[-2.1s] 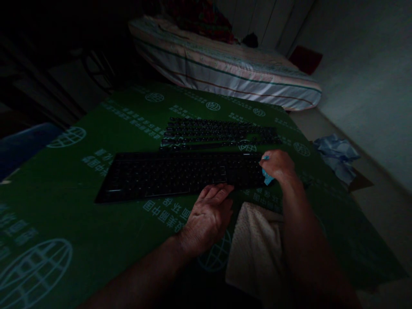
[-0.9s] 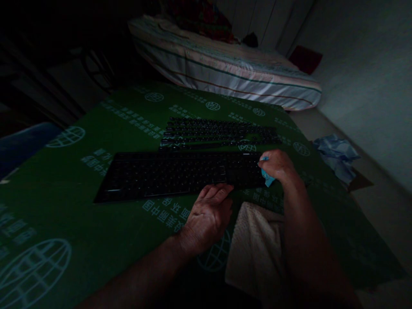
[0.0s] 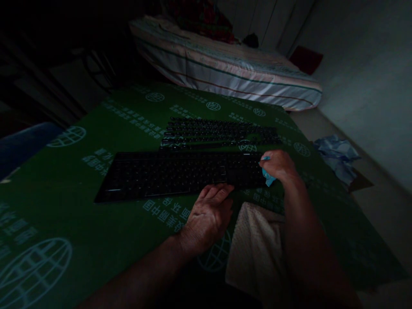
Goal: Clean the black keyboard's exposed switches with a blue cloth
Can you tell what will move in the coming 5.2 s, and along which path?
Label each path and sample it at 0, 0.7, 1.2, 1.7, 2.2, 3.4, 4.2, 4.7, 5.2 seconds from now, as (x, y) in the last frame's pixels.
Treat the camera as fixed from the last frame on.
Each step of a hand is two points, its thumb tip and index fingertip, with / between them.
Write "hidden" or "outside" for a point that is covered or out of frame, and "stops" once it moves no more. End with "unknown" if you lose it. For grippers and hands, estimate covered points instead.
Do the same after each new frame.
small blue cloth: (267, 175) (268, 176) (268, 175) (267, 175) (264, 177) (262, 182) (262, 184) stops
right hand: (262, 164)/(260, 164) (263, 164)/(261, 163) (262, 163)/(260, 163) (261, 163)/(259, 163) (259, 167)/(255, 167) (253, 170)/(249, 173) (252, 175)/(247, 177) (253, 174)/(247, 174) (252, 173)/(246, 173)

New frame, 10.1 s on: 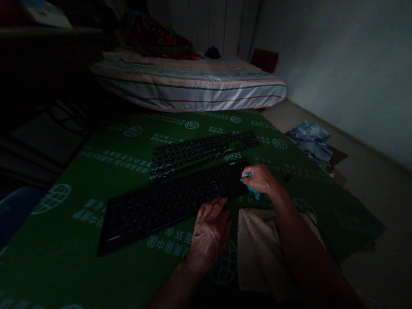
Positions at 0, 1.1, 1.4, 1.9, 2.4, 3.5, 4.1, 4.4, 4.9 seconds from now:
small blue cloth: (254, 191) (258, 189) (258, 189) (257, 190) (263, 187) stops
right hand: (245, 181)/(241, 181) (249, 179)/(244, 179) (249, 179)/(245, 179) (248, 180)/(244, 180) (255, 175)/(251, 175) (255, 173)/(252, 173) (253, 177)/(250, 176) stops

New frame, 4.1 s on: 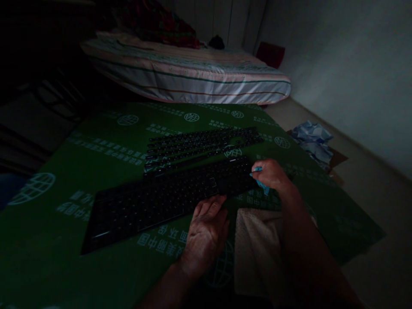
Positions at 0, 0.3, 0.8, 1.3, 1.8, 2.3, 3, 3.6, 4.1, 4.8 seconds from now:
small blue cloth: (263, 185) (263, 186) (261, 186) (256, 180) (254, 180) (258, 183) (252, 180) (255, 181) (255, 181) (260, 183)
right hand: (253, 175)/(250, 175) (254, 175)/(250, 175) (253, 176)/(250, 176) (251, 168)/(248, 167) (249, 168)/(248, 168) (252, 173)/(248, 172) (249, 168)/(246, 169) (251, 170)/(248, 171) (252, 170)/(249, 171) (255, 173)/(252, 176)

